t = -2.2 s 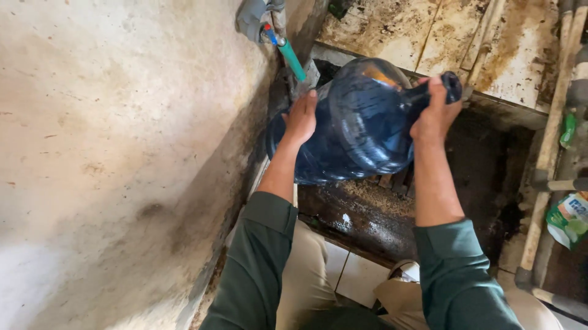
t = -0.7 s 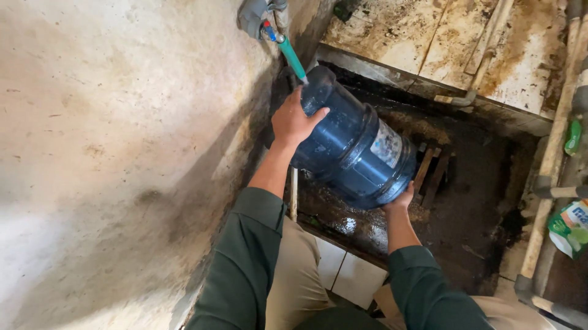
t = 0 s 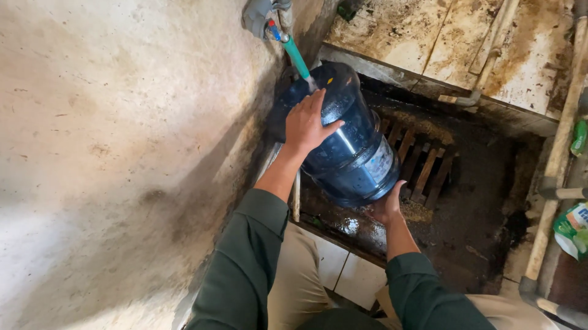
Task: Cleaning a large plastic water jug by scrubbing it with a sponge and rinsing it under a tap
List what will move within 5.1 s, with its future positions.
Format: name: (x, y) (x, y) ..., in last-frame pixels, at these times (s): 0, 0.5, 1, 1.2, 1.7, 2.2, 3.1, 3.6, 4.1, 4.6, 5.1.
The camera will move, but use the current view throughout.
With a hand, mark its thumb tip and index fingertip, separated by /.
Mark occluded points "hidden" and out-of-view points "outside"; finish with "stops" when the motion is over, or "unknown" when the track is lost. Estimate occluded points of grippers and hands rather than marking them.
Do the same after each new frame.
large blue plastic water jug: (338, 138) (331, 133) (337, 136) (339, 136) (337, 122) (339, 114) (340, 112) (343, 108) (346, 111) (346, 105) (346, 114)
left hand: (340, 123)/(322, 88) (347, 135)/(344, 100) (369, 151)/(358, 111) (325, 101)/(315, 95) (296, 95)/(278, 94) (310, 100)/(279, 85) (332, 126)/(317, 91) (406, 139)/(409, 102) (343, 96)/(321, 62) (370, 158)/(373, 123) (399, 97)/(389, 66)
right hand: (407, 176)/(373, 179) (374, 180)/(364, 192) (366, 96)/(388, 95) (365, 104)/(383, 97) (372, 105)/(389, 91) (384, 91)/(388, 79) (400, 93)/(396, 81) (404, 92)/(396, 81) (403, 92)/(397, 81) (406, 92)/(400, 81) (409, 94)/(403, 83)

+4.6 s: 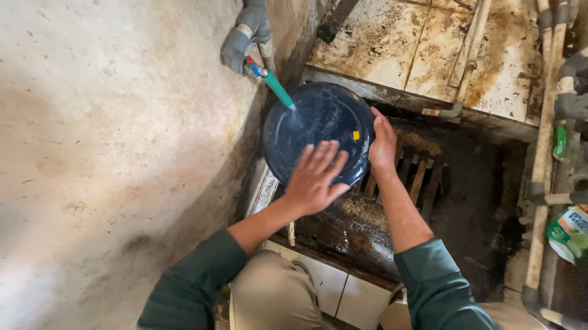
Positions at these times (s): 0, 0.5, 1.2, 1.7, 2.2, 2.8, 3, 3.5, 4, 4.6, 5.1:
left hand: (346, 186)/(345, 150) (368, 123)/(356, 94) (322, 125)/(296, 92) (355, 188)/(358, 155) (350, 115)/(334, 82) (308, 153)/(291, 122) (324, 114)/(296, 83) (345, 194)/(347, 161) (360, 115)/(342, 83) (314, 139)/(294, 109) (372, 183)/(375, 150)

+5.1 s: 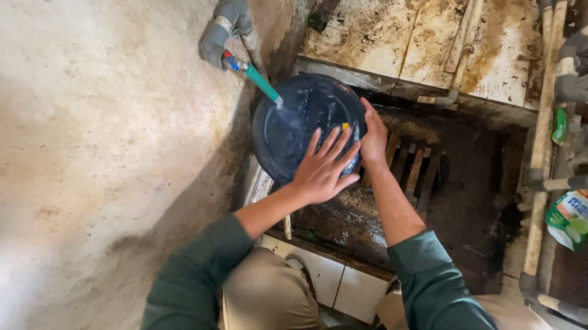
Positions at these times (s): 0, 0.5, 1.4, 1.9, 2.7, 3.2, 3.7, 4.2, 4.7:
large blue plastic water jug: (310, 130) (308, 133) (307, 132) (306, 134) (310, 135) (324, 153) (339, 148) (327, 147) (314, 148)
left hand: (358, 177)/(360, 142) (315, 105)/(292, 74) (331, 104)/(309, 74) (310, 158)/(301, 126) (275, 143)/(253, 119) (277, 120)/(290, 130) (287, 147)/(287, 139) (271, 138)/(283, 141) (285, 140)/(272, 139)
right hand: (364, 112)/(358, 98) (362, 113)/(357, 99) (360, 113)/(355, 99) (361, 114)/(355, 99) (362, 116)/(356, 104) (377, 129)/(368, 140) (385, 126)/(378, 133) (386, 121)/(373, 126) (352, 125)/(355, 128)

